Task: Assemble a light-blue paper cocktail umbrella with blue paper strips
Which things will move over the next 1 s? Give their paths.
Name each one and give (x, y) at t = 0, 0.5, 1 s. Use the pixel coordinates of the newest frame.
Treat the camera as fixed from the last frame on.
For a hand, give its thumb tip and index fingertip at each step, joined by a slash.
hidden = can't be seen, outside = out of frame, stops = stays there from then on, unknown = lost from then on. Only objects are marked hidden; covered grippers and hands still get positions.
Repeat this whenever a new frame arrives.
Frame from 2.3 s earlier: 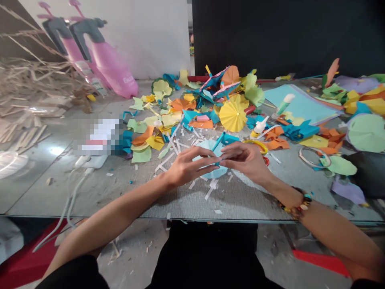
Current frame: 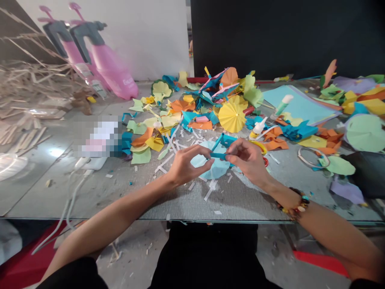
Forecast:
left hand: (212, 161)/(209, 158) (208, 153)/(208, 143) (211, 159)/(214, 152)
right hand: (225, 155)/(230, 154) (231, 149)/(233, 148) (225, 152)/(229, 148)

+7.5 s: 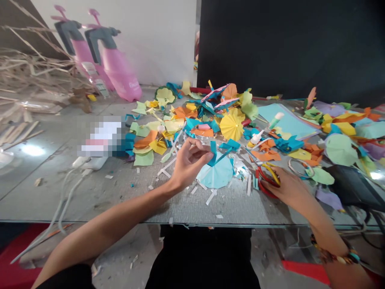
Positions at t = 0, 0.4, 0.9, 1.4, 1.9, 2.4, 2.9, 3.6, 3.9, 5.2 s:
small blue paper strip: (213, 153) (213, 157) (218, 164) (223, 169) (221, 162) (225, 166) (227, 169) (229, 169) (225, 163) (226, 168)
scissors with red and yellow handles: (262, 171) (261, 171) (274, 175) stops
left hand: (214, 155)/(203, 152) (212, 158)/(208, 150) (217, 166)/(216, 169) (224, 171)/(224, 167) (221, 165)/(217, 162) (223, 177)/(228, 166) (224, 178)/(230, 166) (223, 175)/(231, 168) (219, 167)/(224, 162) (222, 173)/(226, 171)
right hand: (262, 180)/(267, 168) (261, 175)/(265, 171) (228, 172)/(230, 154) (231, 171)/(231, 172) (231, 168)/(233, 164) (231, 166)/(232, 162) (226, 171)/(229, 165) (226, 172)/(230, 167) (229, 165)/(230, 163) (229, 167)/(231, 166)

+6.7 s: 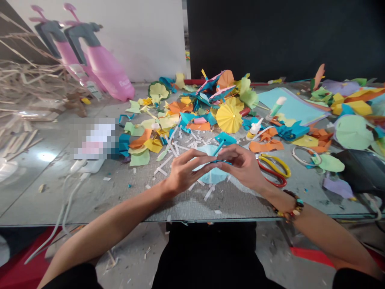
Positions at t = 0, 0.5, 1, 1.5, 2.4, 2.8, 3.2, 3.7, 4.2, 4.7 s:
small blue paper strip: (215, 162) (216, 164) (216, 161) (217, 165) hidden hidden (219, 178) (218, 175) (218, 168) (217, 163)
left hand: (214, 166)/(216, 159) (213, 168)/(217, 160) (212, 165)/(217, 158) (213, 166)/(217, 161) (215, 170)/(220, 167) (216, 179)/(219, 178) (218, 179)/(221, 175) (218, 178)/(219, 172) (218, 171)/(218, 166) (213, 167)/(218, 160)
right hand: (217, 167)/(219, 156) (218, 164)/(221, 153) (220, 162)/(225, 151) (216, 172)/(220, 158) (216, 169)/(218, 159) (215, 178)/(211, 156) (221, 183)/(220, 162) (221, 172)/(222, 163) (219, 171)/(233, 159) (219, 169)/(226, 159)

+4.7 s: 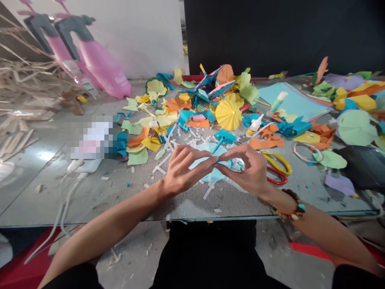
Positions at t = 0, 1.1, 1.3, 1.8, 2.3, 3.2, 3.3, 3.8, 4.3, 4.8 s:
small blue paper strip: (216, 161) (216, 160) (216, 160) (220, 152) (218, 150) (221, 152) (221, 154) (223, 157) (219, 157) (214, 156)
light-blue paper umbrella with blue stick: (212, 162) (212, 162) (212, 162) (213, 167) (197, 169) (202, 170) (204, 171) (210, 171) (211, 170) (208, 169)
left hand: (212, 165)/(217, 159) (210, 166)/(213, 166) (210, 165)/(215, 159) (216, 158)/(222, 151) (212, 157)/(220, 147) (215, 159)/(221, 150) (216, 161)/(222, 152) (219, 163)/(224, 157) (217, 163)/(220, 158) (197, 152)/(202, 146)
right hand: (218, 168)/(225, 157) (219, 168)/(216, 166) (220, 166)/(217, 163) (234, 146)/(235, 142) (236, 138)/(235, 136) (235, 149)/(236, 144) (235, 150)/(237, 146) (230, 156)/(236, 151) (221, 161)/(228, 149) (213, 161)/(214, 151)

